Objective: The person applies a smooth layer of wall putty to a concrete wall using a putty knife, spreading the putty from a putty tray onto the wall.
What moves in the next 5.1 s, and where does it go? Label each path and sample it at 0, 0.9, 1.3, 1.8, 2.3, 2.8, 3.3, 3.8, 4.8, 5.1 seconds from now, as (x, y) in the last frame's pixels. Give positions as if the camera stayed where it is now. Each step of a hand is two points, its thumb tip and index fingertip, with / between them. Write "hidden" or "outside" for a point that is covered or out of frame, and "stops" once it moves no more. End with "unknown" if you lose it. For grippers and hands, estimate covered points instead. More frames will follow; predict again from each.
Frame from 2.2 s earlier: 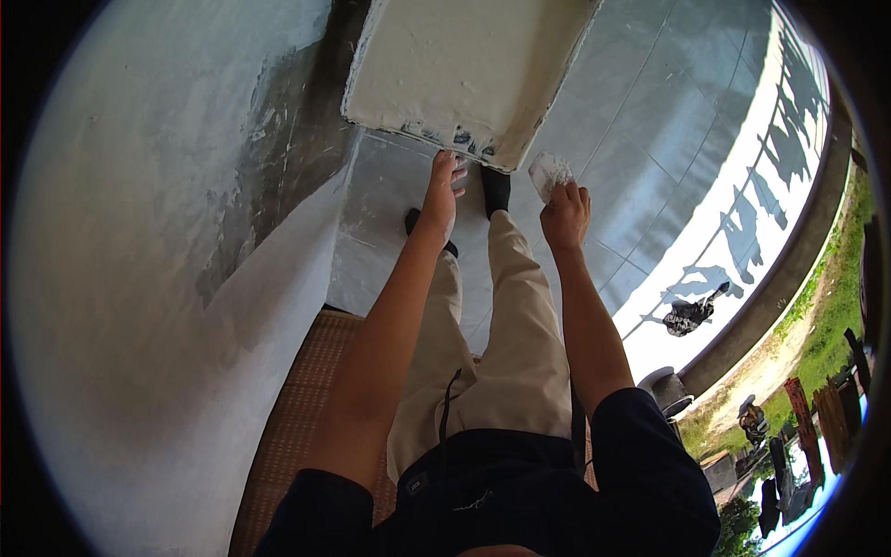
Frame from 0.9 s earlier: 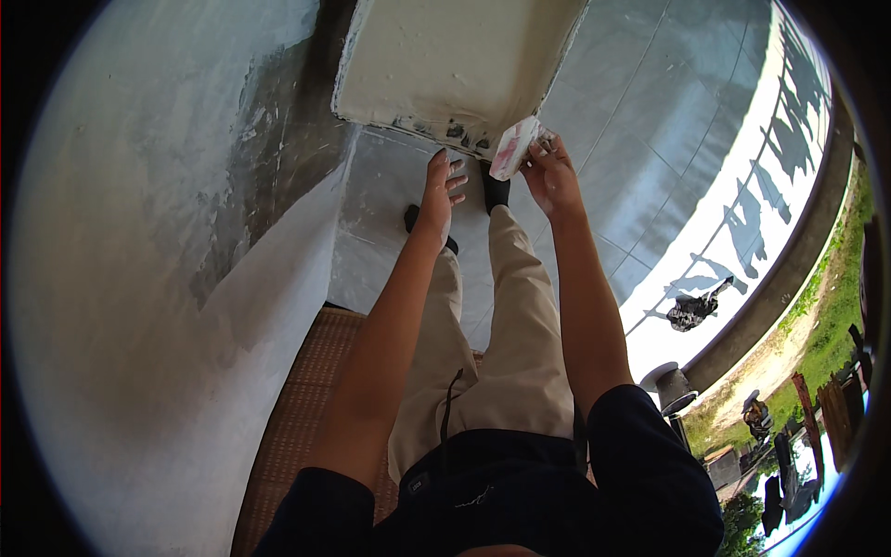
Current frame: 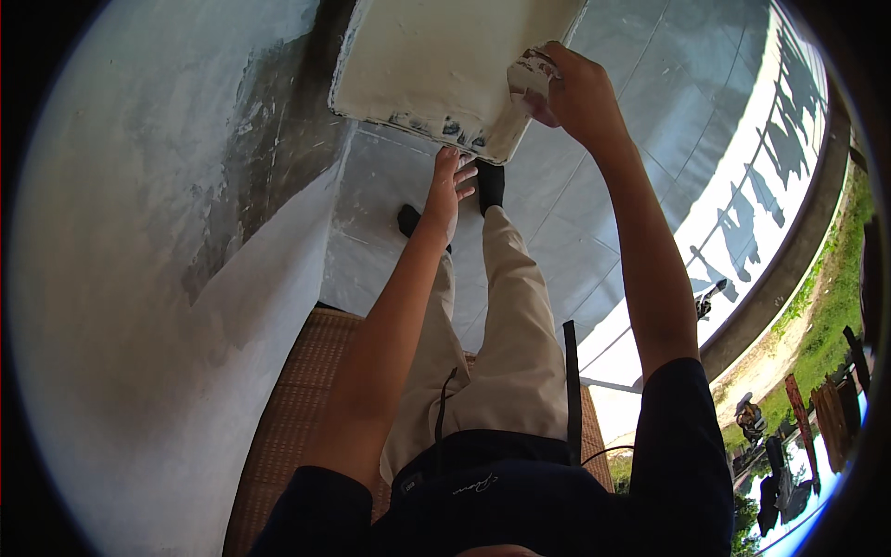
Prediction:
putty-smeared red and white scraper: (532, 86) (508, 122) (505, 132) (449, 131) (252, 145) (45, 355) hidden hidden hidden hidden
left hand: (451, 148)/(456, 145) (446, 153)/(452, 144) (435, 155)/(453, 146) (381, 170)/(405, 156) (229, 200)/(257, 160) (95, 334)/(89, 278) (102, 471)/(79, 436) outside (145, 547)/outside unknown
right hand: (542, 84)/(545, 54) (508, 129)/(515, 101) (526, 125)/(522, 103) (479, 123)/(487, 119) (290, 151)/(288, 112) (75, 387)/(46, 340) unknown

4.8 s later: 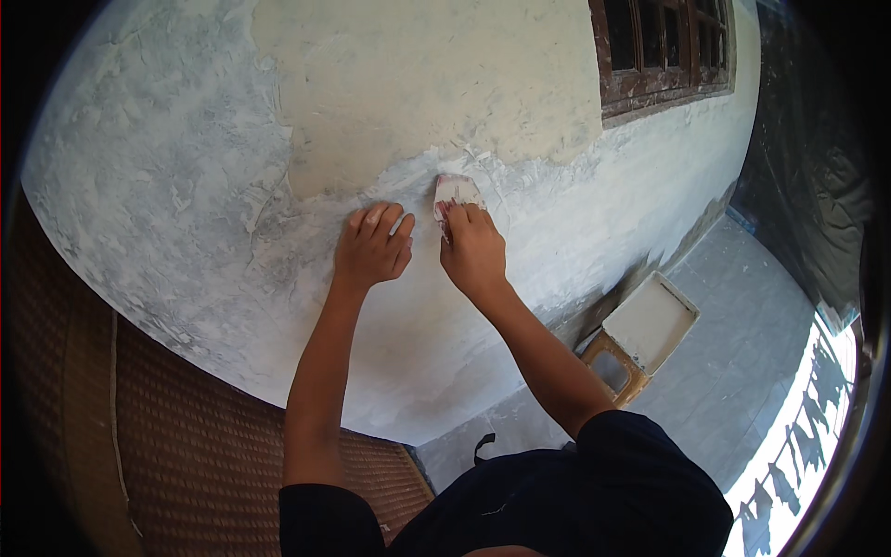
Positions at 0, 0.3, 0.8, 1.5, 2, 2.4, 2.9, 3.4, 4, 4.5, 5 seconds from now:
putty-smeared red and white scraper: (457, 196) (519, 157) (495, 124) (493, 121) (545, 99) (545, 98) (493, 126) (521, 98) (502, 105) (553, 83) (495, 129)
left hand: (406, 238)/(410, 217) (434, 216)/(444, 196) (447, 203)/(452, 180) stops
right hand: (452, 233)/(456, 220) (530, 173)/(533, 149) (512, 122)/(516, 103) (513, 113)/(517, 96) (549, 100)/(557, 87) (550, 99)/(558, 86) (514, 114)/(518, 97) (532, 92)/(539, 79) (522, 98)/(529, 82) (560, 80)/(567, 70) (521, 118)/(526, 103)

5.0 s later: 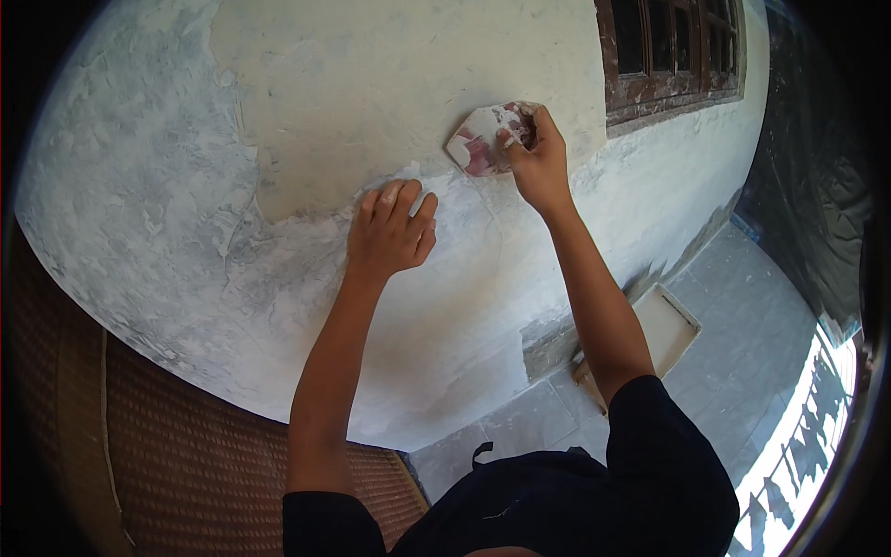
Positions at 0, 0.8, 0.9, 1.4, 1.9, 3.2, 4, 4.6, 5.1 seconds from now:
putty-smeared red and white scraper: (484, 139) (503, 88) (529, 80) (480, 108) (570, 105) (524, 128) (575, 142) (567, 115) (587, 158)
right hand: (513, 128)/(519, 111) (523, 80)/(532, 66) (540, 75)/(551, 63) (513, 96)/(521, 81) (574, 100)/(586, 94) (552, 125)/(562, 114) (580, 141)/(590, 135) (583, 115)/(591, 108) (598, 155)/(606, 147)

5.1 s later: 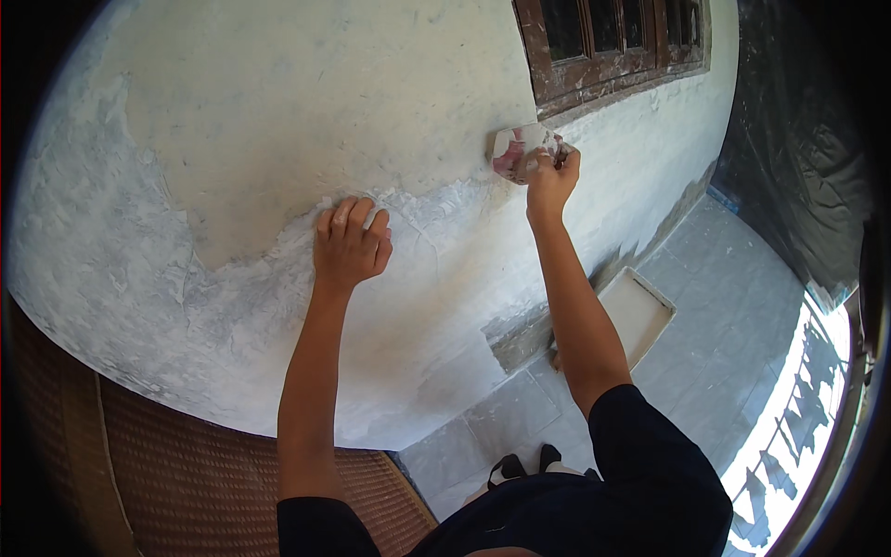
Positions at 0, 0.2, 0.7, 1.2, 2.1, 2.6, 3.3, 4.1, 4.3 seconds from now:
putty-smeared red and white scraper: (525, 153) (459, 161) (559, 186) (599, 240) (611, 326) (593, 333) (587, 335) (589, 341) (592, 346)
left hand: (384, 228)/(383, 211) (388, 228)/(388, 211) (425, 242)/(430, 225) (535, 290)/(547, 272) (582, 349)/(584, 329) (575, 365)/(566, 351) (571, 350)/(567, 353) (566, 349)/(571, 351) (564, 354)/(572, 357)
right hand: (536, 149)/(546, 140) (481, 153)/(490, 141) (576, 190)/(582, 182) (615, 242)/(615, 235) (622, 323)/(625, 320) (604, 333)/(601, 323) (598, 332)/(594, 324) (595, 335)/(595, 330) (598, 339)/(598, 335)

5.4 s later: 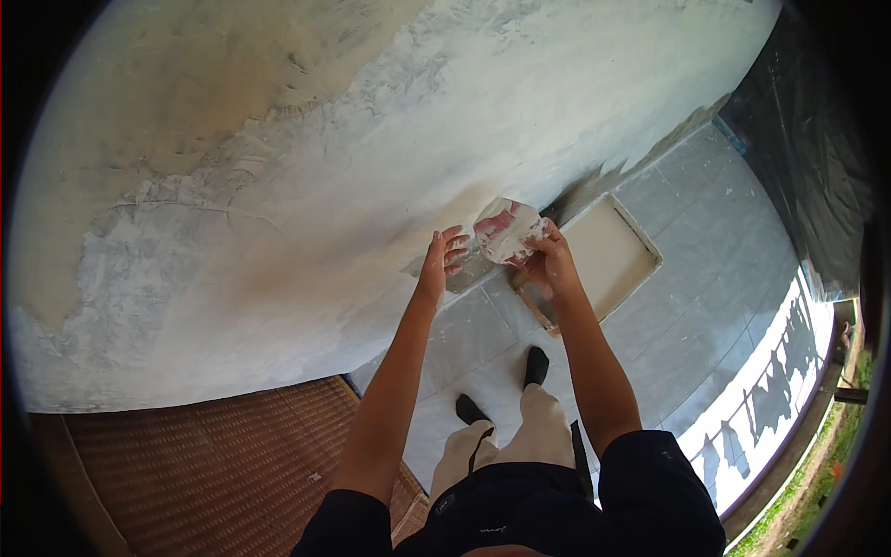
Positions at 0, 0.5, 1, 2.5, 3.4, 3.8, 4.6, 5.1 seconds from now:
putty-smeared red and white scraper: (508, 230) (420, 197) (249, 236) (172, 325) (121, 230) (133, 206) (110, 237) (156, 159)
left hand: (437, 229)/(461, 226) (329, 215)/(367, 197) (178, 281)/(186, 244) (70, 300)/(51, 305) unknown
right hand: (524, 240)/(524, 223) (437, 217)/(432, 189) (259, 275)/(271, 275) (192, 339)/(175, 335) (147, 217)/(121, 210) (161, 206)/(144, 198) (133, 227)/(116, 227) (180, 154)/(164, 153)

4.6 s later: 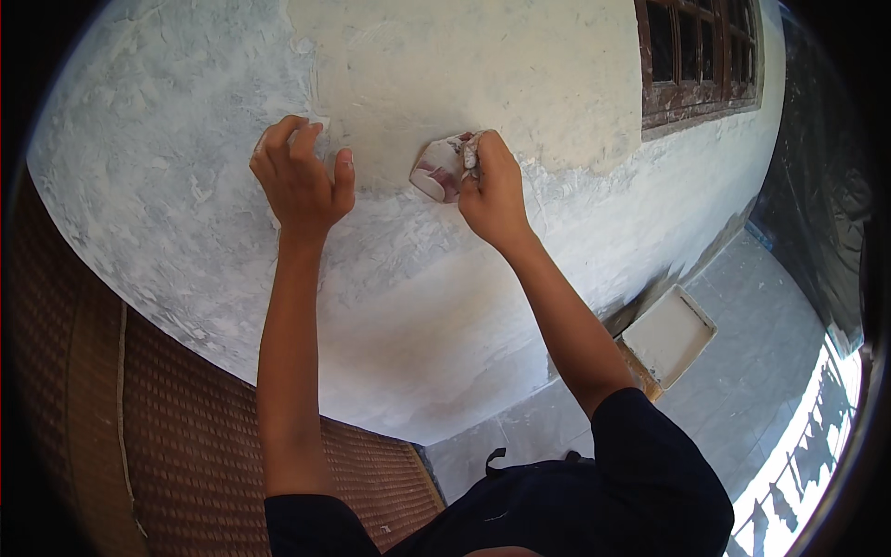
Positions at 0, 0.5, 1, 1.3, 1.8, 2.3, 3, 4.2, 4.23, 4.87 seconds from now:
putty-smeared red and white scraper: (444, 167) (522, 147) (479, 165) (525, 150) (469, 164) (439, 178) (533, 153) (477, 158) (498, 155) (479, 160)
right hand: (476, 174)/(477, 162) (542, 156)/(544, 148) (509, 179)/(513, 164) (543, 166)/(549, 157) (499, 174)/(507, 166) (476, 187)/(478, 170) (549, 164)/(559, 154) (507, 165)/(511, 153) (520, 164)/(526, 153) (515, 166)/(520, 156)

